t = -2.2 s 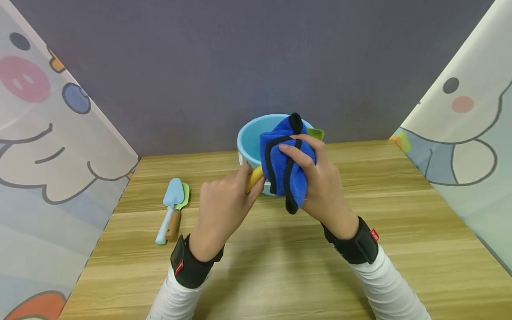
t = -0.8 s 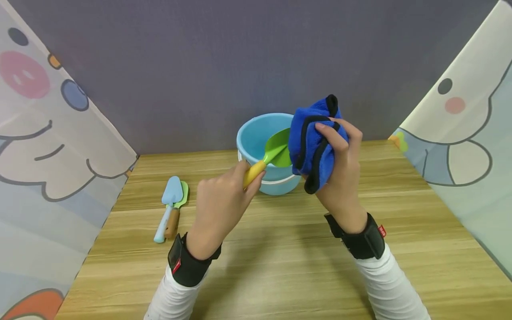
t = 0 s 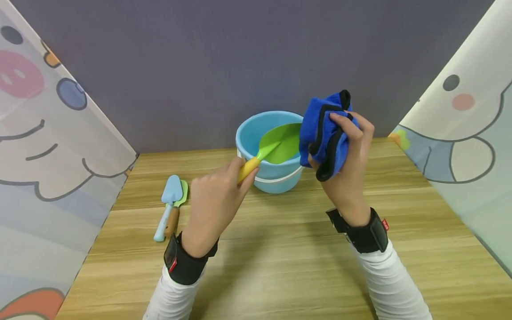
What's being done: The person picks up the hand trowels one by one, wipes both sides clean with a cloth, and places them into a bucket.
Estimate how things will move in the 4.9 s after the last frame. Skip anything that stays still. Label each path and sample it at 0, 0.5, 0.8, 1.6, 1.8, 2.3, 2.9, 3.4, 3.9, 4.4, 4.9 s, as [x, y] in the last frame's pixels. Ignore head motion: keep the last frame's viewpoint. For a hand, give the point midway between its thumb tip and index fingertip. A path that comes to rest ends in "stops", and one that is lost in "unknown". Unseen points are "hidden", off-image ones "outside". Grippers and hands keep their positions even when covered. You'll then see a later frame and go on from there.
blue cloth with black trim: [326, 133] [327, 135] [326, 136] [321, 144] [317, 149] [284, 176] [279, 177] [282, 174] [282, 174] [284, 173] [290, 169]
green trowel with yellow handle: [259, 159] [256, 158] [252, 155] [257, 163] [256, 164] [251, 184] [249, 188] [251, 187] [251, 188] [252, 187] [257, 184]
left hand: [246, 173] [248, 169] [246, 165] [255, 172] [254, 173] [260, 184] [258, 191] stops
right hand: [324, 129] [327, 132] [326, 132] [319, 142] [316, 151] [280, 184] [275, 188] [278, 185] [277, 185] [280, 183] [286, 177]

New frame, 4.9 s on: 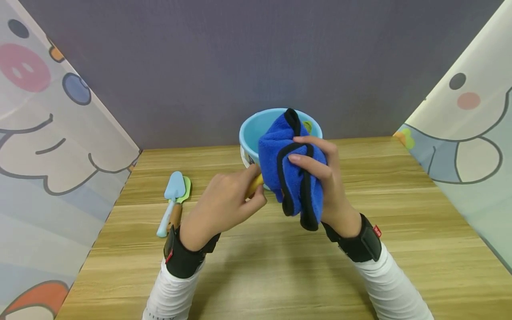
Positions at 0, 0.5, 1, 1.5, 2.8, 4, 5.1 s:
blue cloth with black trim: [293, 165] [311, 152] [318, 150] [332, 140] [335, 135] [328, 147] [272, 169]
green trowel with yellow handle: [259, 180] [265, 178] [265, 179] [266, 181] [264, 173] [253, 163] [254, 167]
left hand: [257, 188] [255, 191] [254, 193] [254, 195] [254, 186] [241, 170] [238, 176]
right hand: [289, 173] [308, 154] [317, 151] [335, 139] [340, 130] [331, 148] [263, 174]

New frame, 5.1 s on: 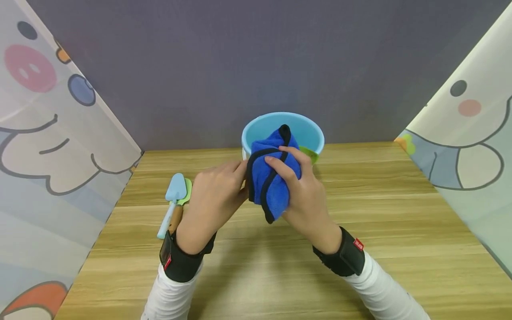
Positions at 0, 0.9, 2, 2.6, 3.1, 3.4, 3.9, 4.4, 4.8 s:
blue cloth with black trim: [274, 172] [277, 169] [292, 158] [297, 153] [302, 150] [304, 150] [310, 146] [337, 134] [337, 134]
green trowel with yellow handle: [256, 169] [257, 166] [254, 164] [251, 161] [247, 161] [247, 161] [243, 160] [255, 144] [274, 131]
left hand: [240, 178] [242, 179] [240, 168] [236, 166] [233, 165] [233, 165] [231, 164] [247, 147] [267, 134]
right hand: [265, 176] [268, 172] [284, 160] [294, 153] [302, 148] [301, 150] [307, 146] [335, 131] [333, 132]

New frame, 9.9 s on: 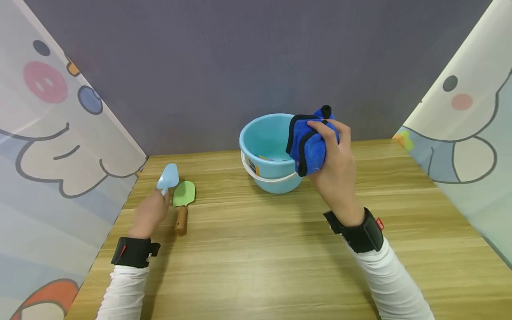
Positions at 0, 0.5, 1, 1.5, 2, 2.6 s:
blue cloth with black trim: [310, 140] [311, 141] [311, 140] [312, 141] [287, 159] [272, 166]
light blue plastic trowel: [164, 191] [180, 159] [208, 138] [236, 136] [257, 157] [259, 161]
left hand: [156, 202] [171, 168] [198, 149] [228, 146] [248, 168] [244, 174]
right hand: [308, 139] [308, 139] [308, 138] [309, 137] [282, 161] [266, 171]

